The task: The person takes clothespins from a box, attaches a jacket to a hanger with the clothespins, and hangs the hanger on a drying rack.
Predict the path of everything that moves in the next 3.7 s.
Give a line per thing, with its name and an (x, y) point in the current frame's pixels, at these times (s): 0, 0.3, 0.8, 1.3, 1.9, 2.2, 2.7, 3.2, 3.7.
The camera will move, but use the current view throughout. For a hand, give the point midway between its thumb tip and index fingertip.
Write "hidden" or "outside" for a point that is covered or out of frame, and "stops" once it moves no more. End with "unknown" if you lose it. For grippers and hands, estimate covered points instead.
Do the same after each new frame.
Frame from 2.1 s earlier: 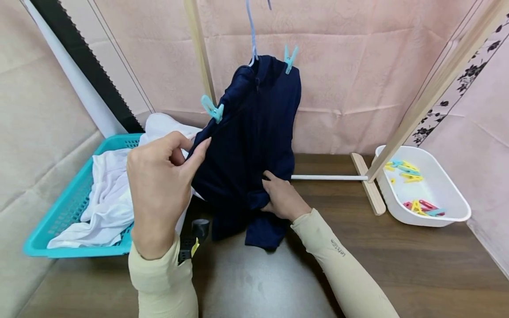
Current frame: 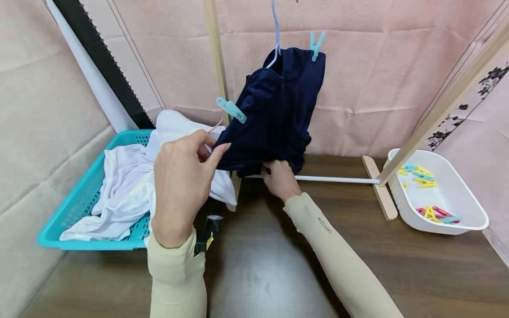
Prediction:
white jacket on a pink hanger: (146, 172) (146, 172) (146, 172) (146, 172) (146, 172) (146, 172) (161, 180) (170, 178) (173, 172)
left hand: (220, 147) (219, 147) (217, 145) (218, 147) (194, 166) (170, 186) (130, 187) (133, 191) (133, 183)
right hand: (262, 172) (263, 178) (267, 180) (262, 175) (245, 201) (211, 213) (182, 206) (179, 191) (181, 187)

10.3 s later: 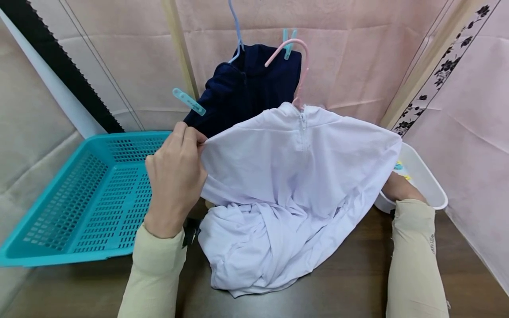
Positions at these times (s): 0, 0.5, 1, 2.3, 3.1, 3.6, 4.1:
yellow clothespin: hidden (388, 189) (393, 186) (423, 163) (430, 124) (419, 122) (389, 134)

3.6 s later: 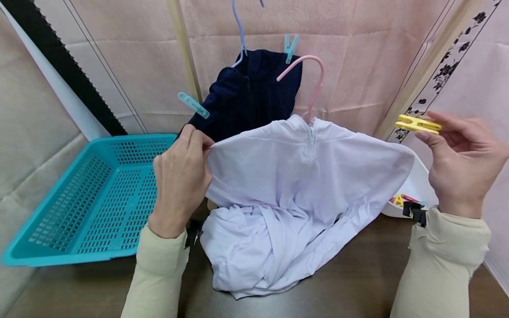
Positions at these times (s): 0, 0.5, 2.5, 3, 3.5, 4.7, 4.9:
yellow clothespin: (418, 125) (389, 137) (369, 128) (370, 130) (370, 132) (373, 135) (374, 135)
yellow clothespin: hidden hidden hidden hidden hidden (357, 133) (299, 151)
right hand: (423, 122) (393, 129) unknown

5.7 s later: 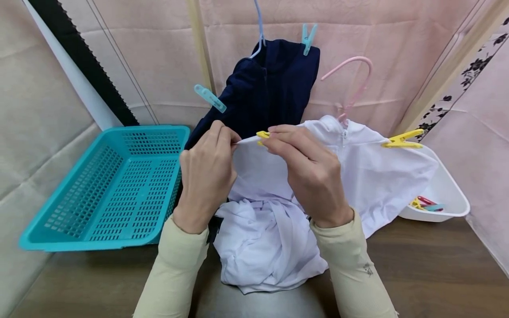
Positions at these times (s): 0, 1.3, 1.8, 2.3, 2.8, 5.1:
white jacket on a pink hanger: (290, 201) (290, 203) (300, 199) (314, 198) (316, 200) hidden
yellow clothespin: (402, 140) (408, 144) (409, 148) (408, 146) (419, 161) hidden
yellow clothespin: (263, 138) (256, 148) (255, 139) (254, 137) (253, 136) hidden
left hand: (233, 141) (235, 140) (235, 142) (234, 141) (236, 140) (248, 148)
right hand: (269, 144) (249, 146) (275, 141) (430, 139) (429, 180) unknown

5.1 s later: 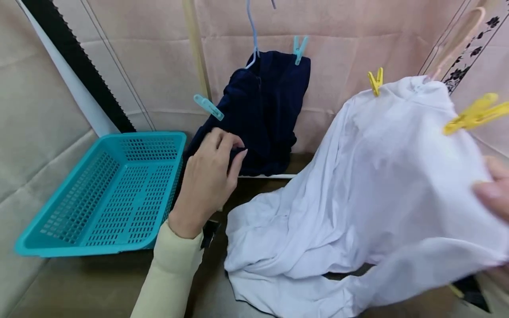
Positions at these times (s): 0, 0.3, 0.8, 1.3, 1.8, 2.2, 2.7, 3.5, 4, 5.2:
white jacket on a pink hanger: hidden hidden (317, 194) (319, 189) (299, 192) (302, 164) (299, 173) (293, 169) (304, 150) (319, 133)
yellow clothespin: hidden hidden (304, 143) (299, 143) (288, 120) (298, 64) (287, 93) (277, 95) (277, 96) (285, 98)
yellow clothespin: hidden hidden (357, 95) (346, 105) (366, 69) (383, 26) (360, 54) (357, 55) (360, 55) (377, 41)
left hand: (245, 152) (293, 200) (266, 206) (261, 193) (252, 181) (255, 134) (254, 147) (244, 150) (242, 150) (247, 157)

